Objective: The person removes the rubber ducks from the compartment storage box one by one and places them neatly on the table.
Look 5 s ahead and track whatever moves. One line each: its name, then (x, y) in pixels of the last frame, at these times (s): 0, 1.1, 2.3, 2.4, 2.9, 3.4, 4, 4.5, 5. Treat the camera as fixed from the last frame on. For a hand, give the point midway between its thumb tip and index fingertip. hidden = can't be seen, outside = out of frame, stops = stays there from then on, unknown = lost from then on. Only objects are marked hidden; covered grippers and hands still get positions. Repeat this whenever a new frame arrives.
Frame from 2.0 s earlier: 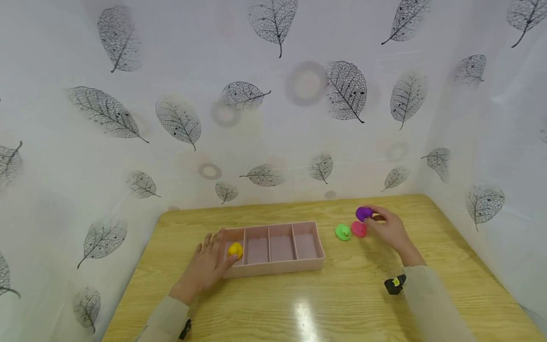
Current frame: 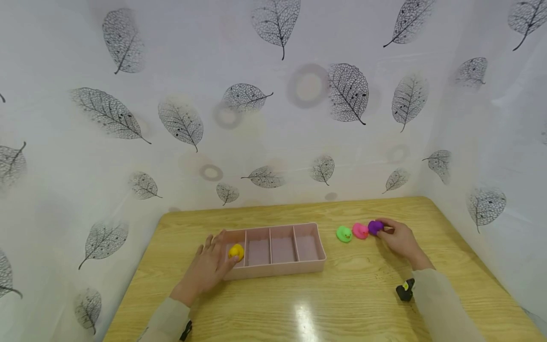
right hand: (378, 228) (379, 221) (299, 222) (293, 223) (268, 232) (252, 238) (240, 244) (231, 248) (232, 254)

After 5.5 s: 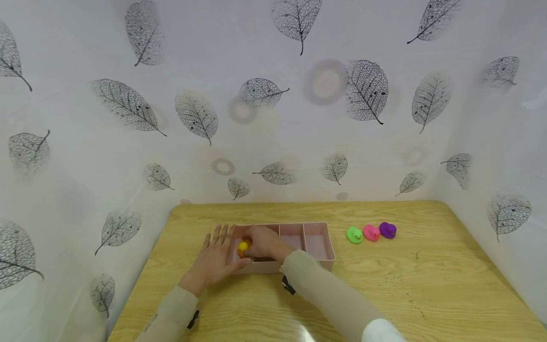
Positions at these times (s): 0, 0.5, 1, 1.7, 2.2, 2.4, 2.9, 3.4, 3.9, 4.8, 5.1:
yellow rubber duck: (244, 248) (244, 247) (244, 247) (245, 239) (250, 236) (253, 236) (261, 234) (272, 230) (281, 226) (304, 219) (312, 218)
right hand: (243, 251) (242, 249) (241, 249) (244, 242) (247, 240) (250, 239) (256, 240) (266, 235) (275, 230) (300, 222) (308, 219)

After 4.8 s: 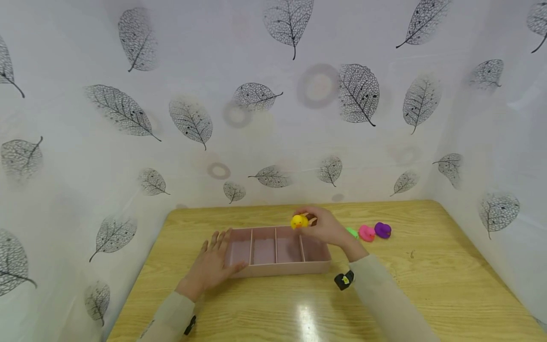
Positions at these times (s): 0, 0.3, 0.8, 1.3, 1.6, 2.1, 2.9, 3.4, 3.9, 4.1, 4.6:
yellow rubber duck: (299, 221) (307, 220) (322, 218) (339, 215) (350, 213) (369, 215) (392, 217) (399, 219) (402, 223) stops
right hand: (295, 224) (303, 221) (319, 219) (338, 215) (350, 213) (369, 214) (392, 216) (399, 218) (403, 222) (404, 224) (402, 226)

